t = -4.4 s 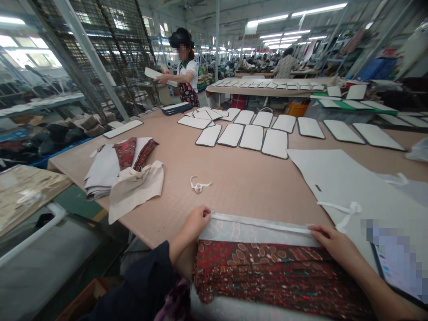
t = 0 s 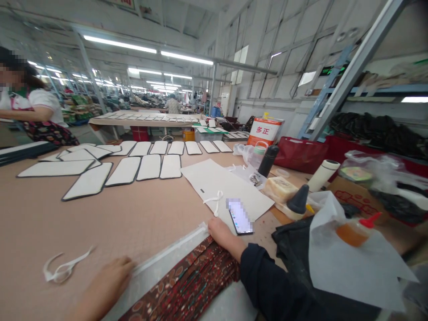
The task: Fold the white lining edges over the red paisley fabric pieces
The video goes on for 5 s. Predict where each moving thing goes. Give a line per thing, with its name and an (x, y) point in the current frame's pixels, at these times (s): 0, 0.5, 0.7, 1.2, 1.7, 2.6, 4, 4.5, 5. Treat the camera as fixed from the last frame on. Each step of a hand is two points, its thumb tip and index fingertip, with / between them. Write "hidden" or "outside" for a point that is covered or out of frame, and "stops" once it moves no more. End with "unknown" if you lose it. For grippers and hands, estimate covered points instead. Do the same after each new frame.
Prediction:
white tape strip: (164, 253) (156, 259) (158, 258) (157, 258) (157, 259) (157, 259) (147, 267) hidden hidden
red paisley fabric piece with white lining: (166, 263) (155, 266) (158, 263) (160, 264) (160, 265) (160, 264) (150, 271) (160, 274) (155, 282)
right hand: (211, 228)/(209, 229) (213, 230)/(212, 233) (210, 229)/(207, 222) (207, 225)/(203, 220) (202, 222)/(203, 226) (205, 223)/(202, 225) (205, 237)/(200, 242) unknown

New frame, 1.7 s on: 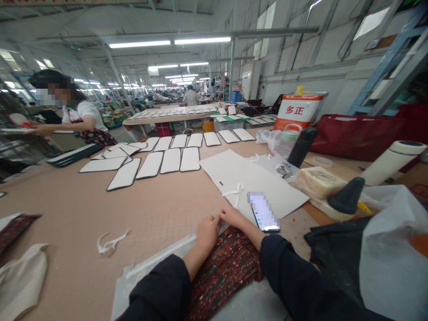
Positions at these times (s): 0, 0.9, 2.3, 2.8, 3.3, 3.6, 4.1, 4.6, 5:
white tape strip: (178, 245) (178, 245) (169, 251) hidden hidden hidden hidden hidden hidden
red paisley fabric piece with white lining: (181, 251) (181, 250) (172, 255) (181, 259) (176, 265) (185, 258) (180, 264) stops
left hand: (219, 224)/(219, 224) (218, 227)/(221, 225) (207, 237)/(208, 237) (164, 264)/(167, 266) (141, 282)/(142, 283) (138, 280)/(138, 277) (125, 302)/(132, 298) (121, 294)/(129, 288) (123, 294)/(128, 282)
right hand: (220, 214)/(221, 218) (223, 216)/(221, 217) (222, 230)/(218, 234) unknown

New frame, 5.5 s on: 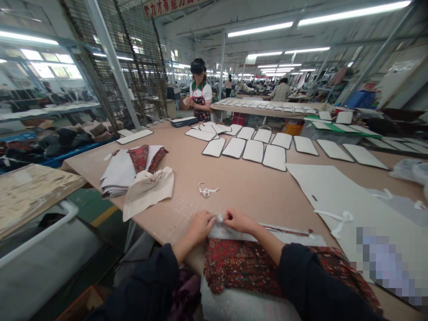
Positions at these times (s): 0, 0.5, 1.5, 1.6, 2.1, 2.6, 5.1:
red paisley fabric piece with white lining: (269, 234) (272, 233) (264, 234) (264, 234) (269, 233) (270, 231) (261, 229)
left hand: (214, 219)/(214, 222) (214, 217)/(217, 218) (216, 216)/(219, 215) (217, 216)/(219, 213) (218, 221)/(218, 219) (218, 222)/(221, 218) (231, 217)/(231, 217)
right hand: (227, 223)/(227, 222) (229, 225)/(230, 223) (224, 217)/(222, 211) (224, 216)/(221, 211) (224, 214)/(218, 215) (220, 213)/(218, 216) (321, 233)/(309, 229)

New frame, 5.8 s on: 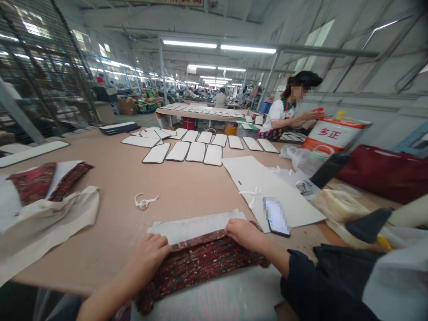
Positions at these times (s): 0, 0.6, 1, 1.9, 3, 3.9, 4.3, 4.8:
white tape strip: (253, 193) (249, 196) (224, 200) (207, 215) (201, 221) (199, 213) (190, 224) (191, 224)
left hand: (168, 251)/(169, 256) (189, 251)/(191, 256) (194, 231)/(196, 229) (171, 224)/(175, 223) (155, 232)/(157, 231) unknown
right hand: (229, 233)/(228, 235) (254, 200)/(252, 202) (207, 201)/(205, 202) (180, 223)/(179, 225) (186, 226)/(184, 227) (204, 207)/(204, 206) (213, 220)/(211, 221) (217, 219)/(215, 221)

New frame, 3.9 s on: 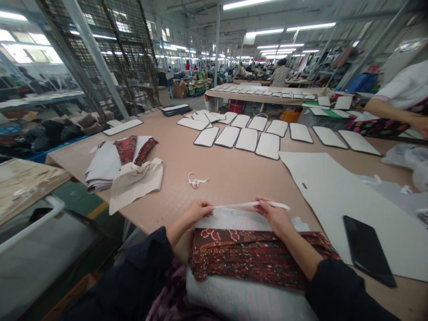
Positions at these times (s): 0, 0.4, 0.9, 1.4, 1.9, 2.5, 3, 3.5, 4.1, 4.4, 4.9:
white tape strip: (251, 205) (238, 212) (239, 211) (241, 210) (243, 210) (243, 209) (251, 208) (254, 209) (246, 210) (252, 214) (260, 212)
red paisley fabric piece with white lining: (245, 220) (245, 220) (245, 220) (245, 220) (245, 220) (245, 220) (245, 220) (245, 220) (245, 220) (251, 223) (259, 220)
right hand: (259, 201)/(257, 199) (266, 217)/(262, 217) (270, 218)/(267, 219) (270, 217)/(267, 217) (273, 218)/(268, 217) (272, 218)/(267, 217) (297, 218)/(292, 217) (301, 218)/(298, 216) (275, 225)/(266, 222) (302, 232)/(288, 226) (305, 219)/(302, 221)

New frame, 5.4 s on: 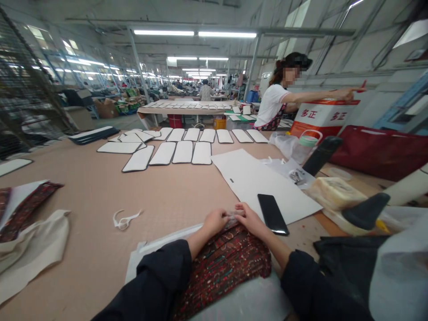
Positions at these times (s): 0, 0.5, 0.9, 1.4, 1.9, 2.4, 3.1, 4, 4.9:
red paisley fabric piece with white lining: (185, 237) (190, 237) (189, 237) (189, 236) (188, 237) (185, 238) (201, 240) (188, 248) (167, 262)
left hand: (229, 219)/(229, 219) (229, 217)/(228, 219) (227, 219)/(227, 220) (228, 220)/(230, 218) (228, 221)/(229, 219) (222, 221)/(222, 221) (192, 235)/(193, 240) (179, 244)/(181, 246) (154, 257)/(156, 256)
right hand: (237, 217)/(234, 209) (233, 212)/(232, 212) (231, 211)/(231, 214) (232, 211)/(231, 213) (231, 210)/(230, 210) (230, 217)/(223, 219) (230, 225)/(225, 227) (230, 227)/(224, 228) (180, 247)/(179, 250)

